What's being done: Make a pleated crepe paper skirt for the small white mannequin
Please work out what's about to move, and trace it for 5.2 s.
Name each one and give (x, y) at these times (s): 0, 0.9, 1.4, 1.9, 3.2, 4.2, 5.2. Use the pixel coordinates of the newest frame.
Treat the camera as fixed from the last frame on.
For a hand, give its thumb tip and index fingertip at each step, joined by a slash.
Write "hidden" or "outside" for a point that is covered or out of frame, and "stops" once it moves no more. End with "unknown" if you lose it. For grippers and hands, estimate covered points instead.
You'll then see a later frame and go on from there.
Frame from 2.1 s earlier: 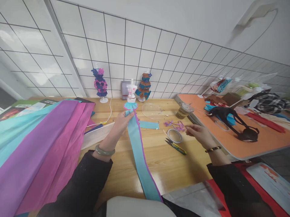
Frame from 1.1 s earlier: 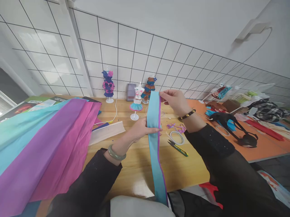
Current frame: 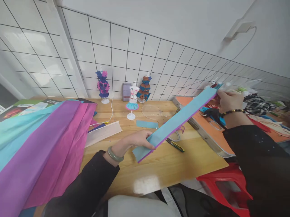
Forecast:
long turquoise crepe paper strip with purple edge: (177, 122) (167, 141) (167, 145) (165, 146) (154, 143) stops
small white mannequin with turquoise skirt: (133, 101) (133, 101) (133, 101) (133, 101) (131, 102) (132, 110) (132, 111)
left hand: (155, 150)/(155, 144) (132, 142)/(135, 138) (128, 143)/(129, 139) (129, 141)/(125, 139) (122, 112)/(122, 114) (133, 112)/(133, 106) (131, 114)/(130, 104)
right hand: (217, 91)/(214, 93) (206, 151)/(206, 150) (208, 158)/(206, 155) unknown

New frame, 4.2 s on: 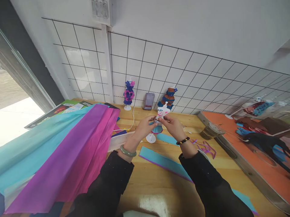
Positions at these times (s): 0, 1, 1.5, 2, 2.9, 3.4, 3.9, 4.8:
roll of white double-sided tape: (201, 157) (201, 157) (201, 157) (200, 156) (193, 152) (195, 152) (190, 149) hidden
left hand: (158, 124)/(158, 117) (157, 126)/(156, 115) (145, 114)/(143, 114) (159, 130)/(148, 136) (185, 153)/(182, 156) (175, 140)/(168, 148) (177, 148)/(176, 151) (161, 129)/(160, 134)
right hand: (159, 118)/(158, 121) (173, 159)/(171, 154) (183, 159)/(181, 161) (194, 157)/(194, 160) (191, 163)/(190, 161) (193, 163)/(191, 161) (187, 159)/(185, 157) (176, 134)/(175, 134)

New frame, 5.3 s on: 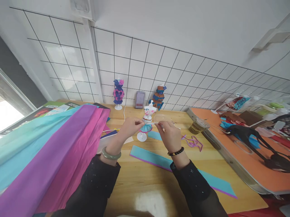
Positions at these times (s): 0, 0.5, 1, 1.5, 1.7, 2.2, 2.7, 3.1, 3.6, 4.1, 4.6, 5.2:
small white mannequin with turquoise skirt: (147, 121) (147, 121) (147, 121) (147, 121) (147, 121) (147, 121) (148, 123) (152, 125) (154, 130) (156, 137) (161, 139) (159, 132)
roll of white double-sided tape: hidden hidden hidden hidden hidden hidden (160, 126) (163, 129) (164, 136) (165, 144) (172, 149) (169, 145)
left hand: (144, 124)/(145, 128) (146, 124)/(145, 127) (148, 123)/(140, 124) (147, 123)/(145, 116) (147, 123)/(147, 117) (146, 123)/(147, 118) (149, 124)/(149, 118) (151, 125)/(153, 120) (152, 128)/(158, 125) (155, 132)/(157, 117) (161, 133)/(161, 130) (164, 136)/(159, 129)
right hand: (157, 124)/(158, 126) (158, 125)/(160, 127) (159, 125)/(160, 127) (159, 124)/(161, 126) (159, 124)/(161, 126) (159, 124)/(161, 125) (160, 124)/(162, 125) (163, 125)/(164, 126) (162, 129)/(163, 131) (163, 137)/(163, 134) (167, 138)/(168, 136) (162, 132)/(167, 134)

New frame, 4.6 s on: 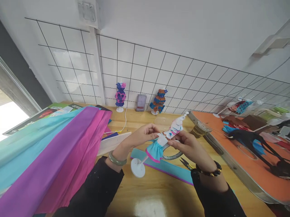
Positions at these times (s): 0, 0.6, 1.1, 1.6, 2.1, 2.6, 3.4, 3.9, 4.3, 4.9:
small white mannequin with turquoise skirt: (162, 141) (159, 134) (156, 129) (153, 127) (154, 127) (155, 126) (156, 126) (159, 129) stops
roll of white double-sided tape: (172, 152) (169, 148) (167, 144) hidden hidden hidden hidden (170, 139) (172, 140) (174, 143)
left hand: (161, 135)/(161, 133) (165, 139)/(160, 132) (157, 133)/(156, 127) (154, 131)/(154, 126) (155, 130)/(154, 125) (156, 129)/(153, 125) (158, 130)/(155, 126) (160, 131)/(156, 127) (162, 132)/(158, 128) (162, 132)/(159, 128)
right hand: (167, 141)/(168, 139) (162, 135)/(168, 137) (165, 133)/(164, 131) (167, 137)/(165, 138) (170, 136)/(168, 138) (168, 134)/(169, 136) (171, 134)/(172, 137) (170, 132)/(170, 135) (170, 132)/(170, 136) (172, 134)/(172, 140)

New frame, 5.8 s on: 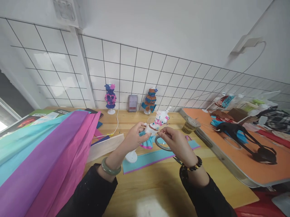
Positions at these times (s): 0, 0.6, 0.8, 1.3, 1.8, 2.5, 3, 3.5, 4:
roll of white double-sided tape: (164, 142) (165, 144) (164, 143) (166, 148) (163, 150) (159, 145) (163, 143) (164, 141) (166, 142)
left hand: (152, 133)/(148, 128) (152, 133)/(149, 128) (152, 134)/(149, 128) (153, 137)/(149, 131) (151, 138)/(151, 133) (144, 136)/(144, 127) (145, 129)/(147, 128) (144, 125)/(143, 128) (160, 142)/(160, 145)
right hand: (160, 132)/(161, 138) (161, 134)/(162, 140) (160, 133)/(161, 139) (159, 136)/(161, 140) (156, 137)/(155, 138) (151, 135)/(151, 141) (154, 135)/(156, 142) (155, 130)/(156, 137) (158, 129)/(157, 134)

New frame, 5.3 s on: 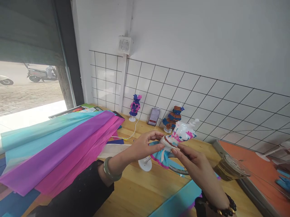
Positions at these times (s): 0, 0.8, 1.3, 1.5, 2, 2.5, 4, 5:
small white mannequin with turquoise skirt: (167, 144) (161, 140) (161, 140) (160, 140) (161, 139) (162, 139) (165, 160) (163, 158)
roll of white double-sided tape: (179, 165) (177, 163) (177, 158) (177, 155) (176, 154) (177, 154) (174, 177) (174, 173)
left hand: (165, 146)/(166, 138) (163, 144)/(159, 134) (163, 144)/(159, 135) (164, 144)/(160, 135) (164, 143)/(159, 134) (165, 143)/(159, 134) (165, 159)/(170, 157) (163, 146)/(165, 152)
right hand: (173, 149)/(173, 157) (172, 148)/(173, 154) (175, 147)/(175, 154) (175, 147)/(176, 155) (173, 147)/(177, 156) (174, 145)/(177, 154) (169, 163)/(179, 171) (167, 159)/(177, 167)

